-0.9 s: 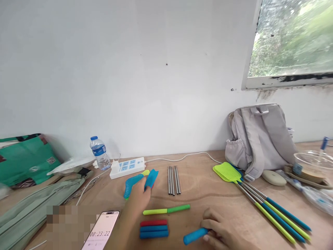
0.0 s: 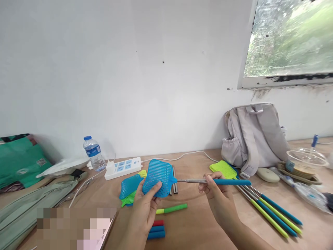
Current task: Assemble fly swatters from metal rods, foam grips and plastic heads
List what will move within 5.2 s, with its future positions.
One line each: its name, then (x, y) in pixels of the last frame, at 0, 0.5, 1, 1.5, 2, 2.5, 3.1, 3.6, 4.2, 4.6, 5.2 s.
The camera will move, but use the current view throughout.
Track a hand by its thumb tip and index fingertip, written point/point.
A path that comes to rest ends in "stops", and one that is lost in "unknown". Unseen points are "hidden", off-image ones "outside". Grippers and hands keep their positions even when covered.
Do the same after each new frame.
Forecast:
blue foam grip: (233, 183) (234, 189) (236, 189) (243, 189) (241, 186) (236, 181) (236, 191) (242, 234) (275, 207) (280, 215) (295, 236)
metal rod: (195, 181) (193, 181) (200, 182) (204, 188) (208, 191) (207, 189) (211, 198) outside (262, 219) (263, 229) (263, 229)
blue plastic swatter head: (159, 178) (157, 177) (161, 188) (163, 198) (165, 203) (166, 205) (168, 210) (151, 211) (229, 176) stops
green plastic swatter head: (129, 199) (129, 199) (129, 199) (129, 199) (129, 199) (129, 199) (129, 199) (131, 205) (133, 209) (136, 207) (140, 196)
blue plastic swatter head: (130, 186) (130, 186) (130, 186) (130, 186) (130, 186) (130, 186) (130, 186) (130, 191) (131, 197) (132, 197) (131, 190)
left hand: (160, 182)/(152, 177) (162, 182)/(153, 178) (170, 192)/(164, 184) (171, 193)/(165, 183) (176, 199)/(170, 186) (177, 198)/(168, 185) (180, 203)/(171, 190) (161, 209)/(158, 195) (136, 189)/(134, 190) (137, 197)/(138, 196) (131, 201)/(136, 195)
right hand: (209, 178)/(211, 181) (204, 180)/(207, 184) (213, 177)/(215, 185) (217, 181)/(218, 191) (218, 177)/(220, 192) (213, 181)/(211, 182) (212, 186)/(213, 195) (241, 236)/(242, 233) (282, 211)/(276, 209) unknown

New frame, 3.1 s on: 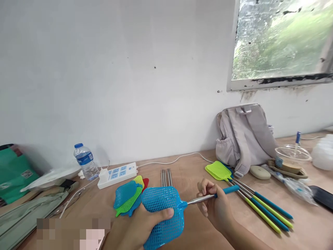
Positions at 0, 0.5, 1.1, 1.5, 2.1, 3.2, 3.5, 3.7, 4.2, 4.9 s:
blue foam grip: (228, 190) (235, 229) (268, 202) (273, 210) (285, 227) stops
metal rod: (201, 199) outside (250, 206) (250, 211) stops
blue plastic swatter head: (163, 215) (145, 215) (223, 176) stops
green foam grip: (169, 212) (169, 212) (169, 212) (169, 212) (169, 212) outside outside outside outside outside
metal rod: (171, 177) (171, 177) (171, 177) (171, 177) (171, 177) (194, 191) (209, 206) (205, 202) (210, 206) (216, 216)
green plastic swatter head: (128, 202) (128, 209) (127, 217) (130, 214) (134, 203) (128, 211) stops
blue plastic swatter head: (125, 193) (125, 198) (125, 204) (126, 204) (125, 198) (125, 203) stops
left hand: (174, 208)/(166, 194) (154, 215)/(152, 201) (130, 196)/(128, 197) (131, 204)/(132, 204) (126, 210)/(132, 203) (178, 221)/(184, 218) (172, 237)/(179, 230) (170, 231)/(176, 227) (175, 235)/(181, 232) outside/(193, 249)
right hand: (207, 187)/(208, 197) (236, 236)/(237, 233) (275, 207)/(270, 206) unknown

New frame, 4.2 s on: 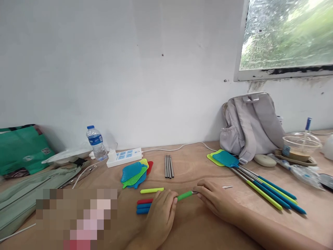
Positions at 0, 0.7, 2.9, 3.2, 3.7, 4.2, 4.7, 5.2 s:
green foam grip: (183, 197) (196, 209) (188, 195) (215, 173) (231, 176) (237, 175) (243, 183) (241, 178)
metal rod: (211, 190) (216, 199) (202, 195) (207, 186) (213, 174) (211, 177) stops
green plastic swatter head: (135, 178) (135, 178) (143, 165) (143, 165) (166, 157) (180, 179) stops
blue plastic swatter head: (132, 172) (132, 172) (127, 169) (122, 170) (127, 173) stops
left hand: (176, 201)/(182, 200) (189, 213)/(192, 214) (138, 181)/(144, 168) (136, 173)/(143, 164) (165, 167)/(162, 165) (189, 187)/(179, 174) (190, 186)/(182, 176) (192, 187)/(185, 179)
right hand: (200, 196)/(193, 192) (205, 208)/(198, 205) (201, 197)/(198, 202) (208, 185)/(210, 189) (217, 167)/(211, 177) (212, 171)/(210, 177) (209, 177)/(208, 179) (208, 175)/(212, 181)

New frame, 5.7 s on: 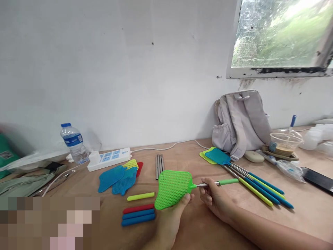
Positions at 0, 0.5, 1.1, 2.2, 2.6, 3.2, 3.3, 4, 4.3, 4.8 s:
green foam grip: (228, 182) (222, 181) (227, 180) (260, 183) (259, 188) (266, 196) stops
metal rod: (207, 184) (207, 187) (209, 187) (237, 169) (238, 170) (239, 174) stops
green plastic swatter head: (174, 191) (180, 200) (176, 201) (215, 155) stops
blue foam grip: (138, 220) (138, 220) (138, 220) (138, 220) (138, 220) (138, 220) (138, 220) (136, 234) (137, 234) outside
metal rod: (163, 162) (163, 162) (163, 162) (163, 162) (163, 162) (163, 162) (163, 162) (163, 171) (170, 182) (200, 247)
right hand: (202, 176)/(205, 187) (201, 180)/(206, 194) (202, 180)/(207, 194) (259, 184)/(251, 174) (250, 189)/(244, 185) (178, 190)/(170, 185) (172, 183)/(166, 179) (172, 178)/(168, 180) (178, 193)/(173, 195) (183, 239)/(174, 234)

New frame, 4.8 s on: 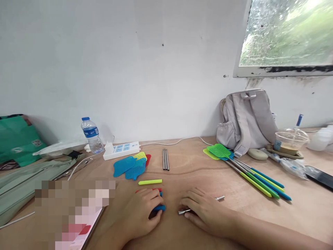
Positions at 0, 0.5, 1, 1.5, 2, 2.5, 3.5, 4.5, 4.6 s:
blue foam grip: (158, 208) (179, 208) (179, 210) (194, 222) (196, 222) (193, 207) (190, 207) outside outside
metal rod: (202, 206) (200, 204) (203, 201) (219, 211) (217, 209) (223, 202) (210, 205) (186, 203) (186, 203)
blue plastic swatter head: (136, 169) (136, 169) (136, 169) (136, 169) (136, 169) (137, 167) (136, 157) (153, 175) (153, 175)
left hand: (159, 210)/(163, 210) (177, 210)/(182, 208) (179, 209)/(184, 205) (195, 222)/(199, 222) (195, 219)/(191, 227) (134, 172)/(139, 167) (130, 170)/(125, 167) (167, 185)/(163, 183) (168, 184)/(164, 183)
right hand: (187, 215)/(179, 211) (200, 206)/(195, 206) (200, 204)/(191, 202) (202, 224)/(195, 213) (195, 220)/(188, 212) (200, 204)/(194, 203) (201, 205)/(195, 204) (211, 235)/(203, 235) (211, 235)/(203, 234)

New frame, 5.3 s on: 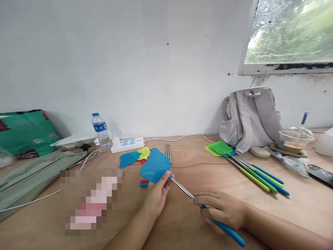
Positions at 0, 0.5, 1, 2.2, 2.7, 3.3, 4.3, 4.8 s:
blue foam grip: (223, 226) (225, 226) (234, 223) (222, 171) (224, 173) (225, 175) (215, 177) (245, 156)
metal rod: (186, 192) (187, 191) (193, 194) (199, 178) (200, 181) (201, 182) (190, 170) (229, 149)
blue plastic swatter head: (156, 166) (157, 165) (161, 169) (167, 188) (169, 192) (169, 193) (157, 161) (213, 144)
left hand: (169, 172)/(167, 172) (171, 174)/(168, 173) (176, 178)/(174, 177) (172, 196)/(173, 179) (177, 189)/(175, 180) (178, 190)/(176, 181) (141, 160)/(152, 156) (143, 165)/(145, 162)
right hand: (208, 218)/(198, 221) (209, 217)/(200, 220) (218, 223)/(208, 218) (217, 167)/(215, 175) (218, 170)/(223, 179) (219, 172)/(224, 180) (216, 182)/(211, 177) (247, 159)/(245, 160)

